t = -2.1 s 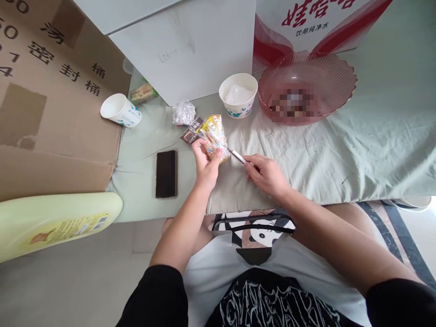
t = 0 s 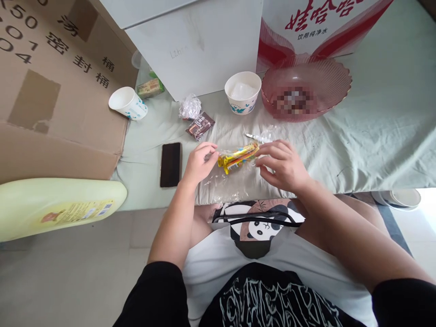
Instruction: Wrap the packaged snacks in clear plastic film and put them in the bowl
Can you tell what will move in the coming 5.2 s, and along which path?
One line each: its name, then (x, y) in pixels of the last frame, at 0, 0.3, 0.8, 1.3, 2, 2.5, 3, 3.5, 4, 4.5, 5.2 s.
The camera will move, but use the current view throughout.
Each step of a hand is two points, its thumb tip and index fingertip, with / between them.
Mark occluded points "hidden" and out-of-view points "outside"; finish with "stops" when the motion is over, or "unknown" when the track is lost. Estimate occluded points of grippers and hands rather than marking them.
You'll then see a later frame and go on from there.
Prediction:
bunch of yellow snack bars: (239, 157) (240, 166) (244, 167) (245, 165) (249, 162) (267, 145) (349, 42) (307, 82) stops
clear plastic film sheet: (232, 171) (233, 174) (228, 182) (234, 174) (236, 170) (240, 163) (246, 160) (233, 160) (249, 154) (243, 160) (256, 150)
left hand: (217, 153)/(217, 158) (215, 149)/(214, 157) (226, 149)/(220, 159) (233, 156)/(226, 158) (233, 152)/(229, 155) (222, 146)/(219, 147) (228, 151)/(221, 151) (198, 141)/(188, 135) (219, 172)/(228, 170) (211, 156)/(216, 159) (220, 161)/(219, 160)
right hand: (260, 165)/(254, 168) (263, 162)/(263, 168) (245, 172)/(234, 157) (252, 165)/(242, 154) (248, 169)/(242, 151) (255, 150)/(257, 137) (313, 71)/(351, 27) (253, 186)/(245, 169) (271, 157)/(276, 136) (264, 172)/(261, 174) (304, 131)/(310, 138)

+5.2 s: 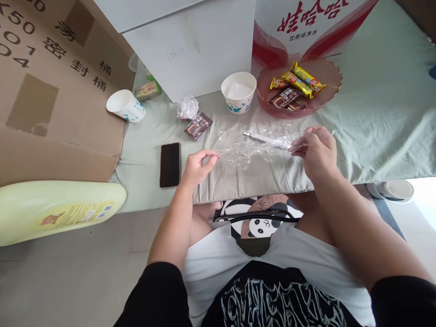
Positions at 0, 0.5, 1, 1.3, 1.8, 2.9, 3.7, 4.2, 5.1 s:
clear plastic film sheet: (253, 147) (247, 156) (247, 153) (246, 155) (245, 159) (245, 158) (249, 152) (245, 158) (244, 157)
left hand: (219, 159)/(218, 158) (205, 143)/(205, 150) (204, 155)/(199, 143) (232, 164)/(232, 165) (246, 185)/(251, 170) (234, 161)/(225, 145) (246, 157)/(244, 163) (237, 156)/(237, 152) (234, 156)/(225, 141)
right hand: (299, 127)/(305, 134) (289, 142)/(296, 133) (299, 136)/(309, 124) (265, 163)/(259, 161) (254, 175)/(252, 153) (263, 159)/(256, 147) (275, 145)/(262, 138) (253, 158)/(250, 154) (253, 160)/(255, 157)

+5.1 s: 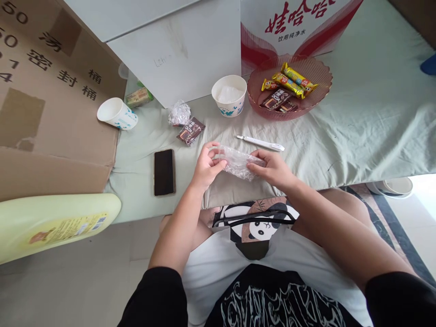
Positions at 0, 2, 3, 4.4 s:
white utility knife: (261, 143) (261, 143) (256, 142) (237, 144)
bunch of brown snack packets: (191, 132) (191, 132) (201, 135) (223, 145)
clear plastic film sheet: (191, 132) hidden (201, 135) (222, 145)
left hand: (227, 162)/(218, 147) (244, 81)/(239, 86) (186, 129)/(197, 133) (224, 150)/(214, 135)
right hand: (247, 165)/(249, 162) (249, 143)/(247, 147) (259, 145)/(252, 139) (244, 150)/(237, 146)

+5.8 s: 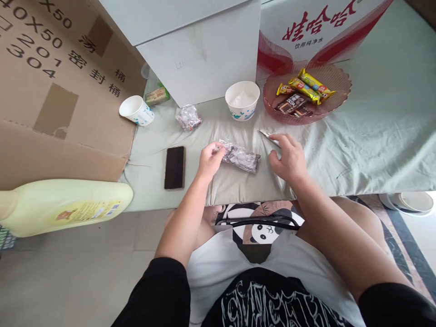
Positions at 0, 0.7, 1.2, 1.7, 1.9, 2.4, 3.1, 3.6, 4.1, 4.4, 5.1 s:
bunch of brown snack packets: (240, 158) (244, 163) (234, 153) (234, 155) (236, 154) (240, 153) (241, 161) (251, 155) (249, 154) (251, 159) (251, 153)
clear plastic film sheet: (238, 157) (238, 162) (238, 151) (236, 154) (239, 154) (236, 158) (238, 170) (239, 169) (239, 169) (238, 169) (239, 163)
left hand: (225, 149)/(225, 149) (232, 155)/(228, 152) (205, 147)/(202, 139) (216, 150)/(216, 152) (217, 154)/(218, 149) (216, 160)/(218, 164) (221, 171)/(220, 173) (227, 157)/(219, 156) (232, 155)/(220, 147) (230, 157)/(218, 149) (223, 140)/(218, 148)
right hand: (272, 154)/(265, 140) (257, 163)/(245, 159) (291, 143)/(283, 141) (259, 157)/(256, 147) (270, 154)/(266, 154) (263, 165)/(258, 161) (266, 163)/(263, 152) (261, 162)/(252, 158) (254, 165)/(248, 148) (251, 164)/(251, 152) (259, 153)/(254, 146)

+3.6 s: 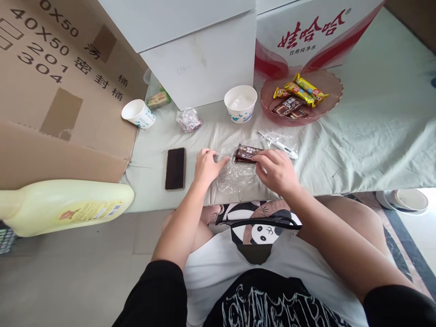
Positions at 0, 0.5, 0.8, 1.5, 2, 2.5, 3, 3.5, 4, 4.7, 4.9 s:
bunch of brown snack packets: (249, 155) (248, 155) (249, 160) (250, 154) (255, 151) (294, 105) (300, 110) stops
clear plastic film sheet: (238, 170) (238, 169) (237, 170) (238, 163) (234, 160) (248, 160) (239, 153) (235, 154) (247, 145) (243, 154) (237, 152)
left hand: (226, 158)/(219, 157) (231, 155)/(220, 148) (230, 158)/(218, 151) (223, 142)/(218, 149) (218, 144)/(216, 148) (221, 147)/(218, 148) (206, 152)/(201, 149) (211, 161)/(213, 163) (205, 155)/(206, 159) (214, 154)/(208, 145) (215, 151)/(207, 139)
right hand: (259, 162)/(250, 158) (252, 165)/(247, 148) (250, 164)/(250, 153) (257, 153)/(252, 146) (250, 158)/(247, 142) (289, 104)/(301, 76) (254, 180)/(247, 168) (259, 178)/(253, 176) (282, 150)/(286, 140) (277, 152)/(276, 137) (251, 168)/(247, 156)

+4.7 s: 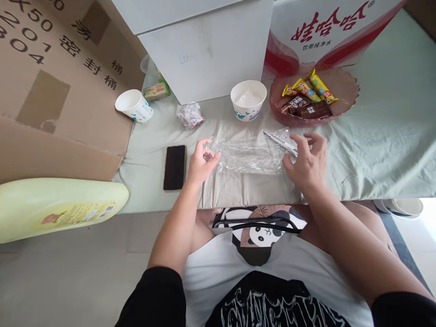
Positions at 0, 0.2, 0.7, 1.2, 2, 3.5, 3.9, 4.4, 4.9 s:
clear plastic film sheet: (249, 154) (243, 152) (265, 176) (246, 172) (249, 172) (245, 159) (246, 151) (250, 161) (249, 157)
left hand: (218, 154)/(212, 143) (219, 150)/(212, 136) (221, 153)/(235, 149) (246, 158)/(243, 157) (227, 146)/(233, 152) (232, 156)/(231, 153) (232, 153)/(232, 149) (237, 156)/(235, 156) (236, 159)/(230, 154)
right hand: (286, 154)/(287, 138) (258, 170)/(254, 157) (272, 156)/(268, 164) (257, 161)/(258, 155) (269, 147)/(265, 148) (264, 150)/(260, 143) (276, 148)/(259, 145) (264, 154)/(266, 153) (264, 149)/(268, 144)

